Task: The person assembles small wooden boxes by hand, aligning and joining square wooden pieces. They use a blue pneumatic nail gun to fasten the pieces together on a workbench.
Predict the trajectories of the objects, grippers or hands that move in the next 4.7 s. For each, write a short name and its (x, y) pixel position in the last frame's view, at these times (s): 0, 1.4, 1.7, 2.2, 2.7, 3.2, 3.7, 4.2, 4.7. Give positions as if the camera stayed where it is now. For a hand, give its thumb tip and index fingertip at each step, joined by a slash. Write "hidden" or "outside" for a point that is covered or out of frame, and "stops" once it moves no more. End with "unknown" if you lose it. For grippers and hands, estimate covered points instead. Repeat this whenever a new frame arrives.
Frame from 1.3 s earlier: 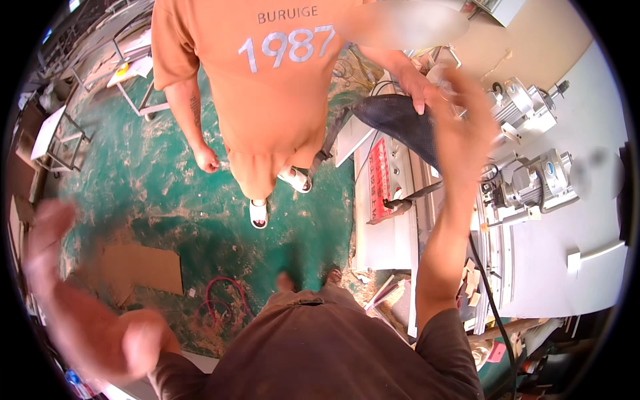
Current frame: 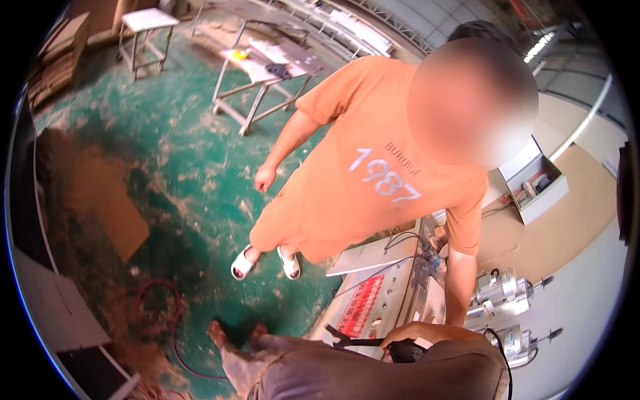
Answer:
left hand: (201, 344)/(196, 343) (176, 306)/(177, 302) (261, 333)/(261, 341) (276, 334)/(282, 344) (285, 338)/(290, 348) (305, 336)/(305, 348) (291, 331)/(293, 344) (304, 335)/(305, 343) (294, 346)/(291, 356)
right hand: (391, 281)/(397, 287) (331, 353)/(327, 360) (304, 362)/(296, 354) (342, 355)/(326, 348) (333, 342)/(322, 339) (327, 344)/(315, 339) (336, 335)/(323, 333) (320, 342)/(310, 340) (310, 352)/(302, 345)

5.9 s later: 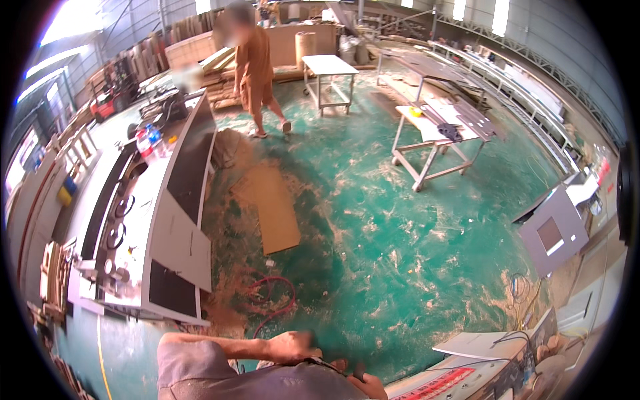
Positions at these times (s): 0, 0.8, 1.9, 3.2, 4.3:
left hand: (304, 360)/(312, 356) (359, 314)/(358, 318) outside outside outside
right hand: (348, 379)/(349, 377) (379, 328)/(384, 323) outside outside outside

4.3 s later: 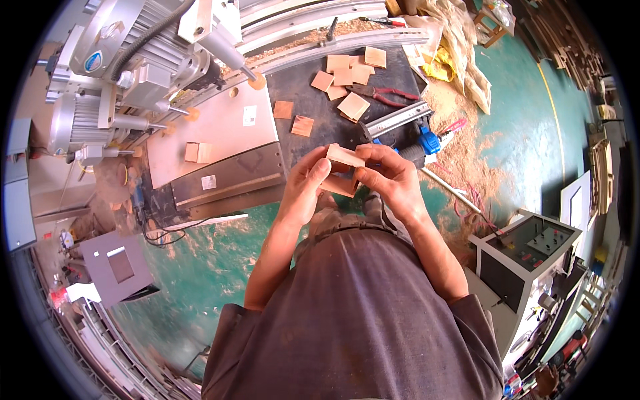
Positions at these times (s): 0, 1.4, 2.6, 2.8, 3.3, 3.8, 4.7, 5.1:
small open wooden box: (342, 170) (342, 174) (346, 165) (348, 170) (346, 170) (359, 169) (346, 189) (328, 185)
left hand: (322, 159)/(336, 146) (314, 162)/(328, 153) (340, 188)/(322, 152) (338, 187)/(327, 154) (316, 158)/(325, 154) (334, 168)/(342, 158) (347, 216)/(343, 180) (336, 201)/(328, 174)
right hand: (358, 174)/(358, 151) (364, 176)/(361, 154) (376, 179)/(372, 136) (360, 184)/(361, 141) (363, 162)/(357, 146) (384, 156)/(359, 154) (355, 164)/(336, 185) (349, 162)/(331, 188)

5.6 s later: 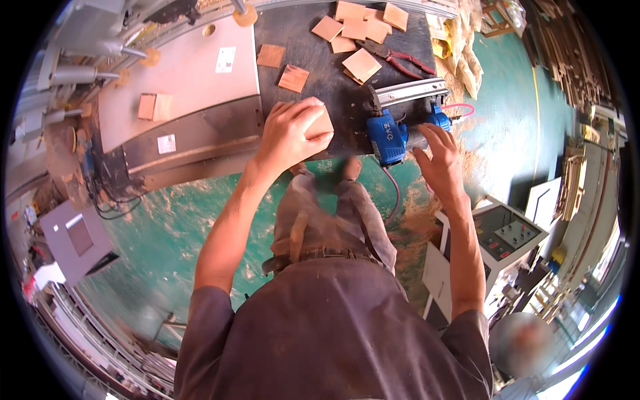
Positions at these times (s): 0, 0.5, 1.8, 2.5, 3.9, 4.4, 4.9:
small open wooden box: (317, 122) (313, 123) (322, 119) (342, 156) (313, 115) stops
blue pneumatic nail gun: (406, 123) (397, 124) (384, 101) (392, 122) (398, 116) (417, 66) (409, 65)
left hand: (325, 132)/(320, 110) (322, 128)/(317, 103) (331, 129)/(317, 125) (333, 186)/(310, 138) (321, 126)/(314, 100) (324, 129)/(308, 126) (326, 130)/(315, 123)
right hand: (420, 150)/(422, 126) (413, 137)/(394, 111) (404, 126)/(387, 97) (401, 145)/(389, 112) (409, 132)/(396, 104) (456, 101)/(431, 95) (451, 89)/(418, 87)

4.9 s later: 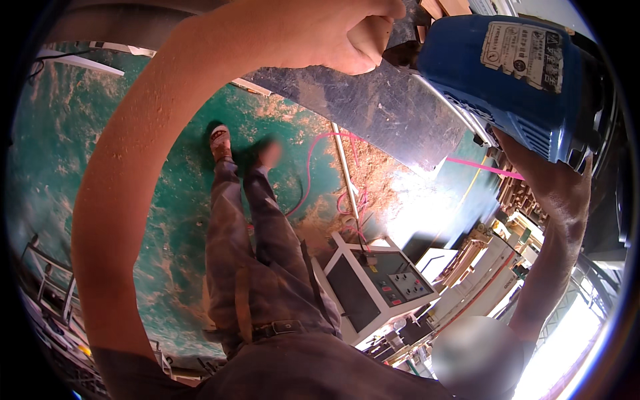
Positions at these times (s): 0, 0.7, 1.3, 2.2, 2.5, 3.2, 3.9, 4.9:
small open wooden box: (370, 36) (371, 37) (373, 36) (362, 29) (357, 79) (380, 157) (373, 170) (355, 121)
blue pneumatic nail gun: (500, 88) (501, 83) (502, 85) (447, 120) (436, 132) stops
left hand: (367, 72)/(363, 47) (358, 67)/(352, 52) (359, 65)/(354, 52) (359, 14)/outside (313, 58)/(327, 0) (313, 190)/(352, 78) (364, 173)/(381, 102) (341, 204)/(381, 106)
right hand: (513, 142)/(502, 117) (523, 149)/(503, 118) (520, 139)/(506, 117) (445, 158)/(462, 123) (415, 171)/(444, 142) (353, 200)/(430, 146) (362, 199)/(443, 180) (392, 110)/(316, 129)

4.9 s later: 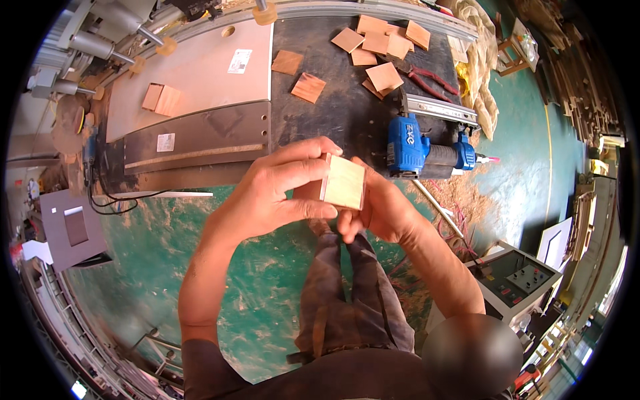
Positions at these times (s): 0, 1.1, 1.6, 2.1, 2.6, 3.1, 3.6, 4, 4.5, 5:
small open wooden box: (332, 183) (332, 140) (332, 140) (331, 139) (331, 141) (330, 140) (335, 138) stops
blue pneumatic nail gun: (429, 140) (429, 140) (429, 140) (429, 140) (429, 140) (429, 140) (429, 140) (420, 139) (467, 106) (428, 65)
left hand: (331, 223)/(329, 174) (330, 155)/(323, 143) (321, 152)/(323, 141) (334, 156)/(324, 144) (334, 157)/(328, 142) (336, 150)/(333, 136) (341, 152)/(334, 134) (340, 153)/(335, 133) (348, 150)/(342, 134) (348, 151)/(336, 135)
right hand: (360, 160)/(327, 193) (351, 165)/(357, 143) (344, 156)/(349, 141) (342, 152)/(343, 146) (341, 152)/(343, 147) (348, 145)/(344, 143) (451, 156)/(452, 139) (434, 173)/(421, 128) (467, 129)/(469, 100) (468, 93)/(440, 90)

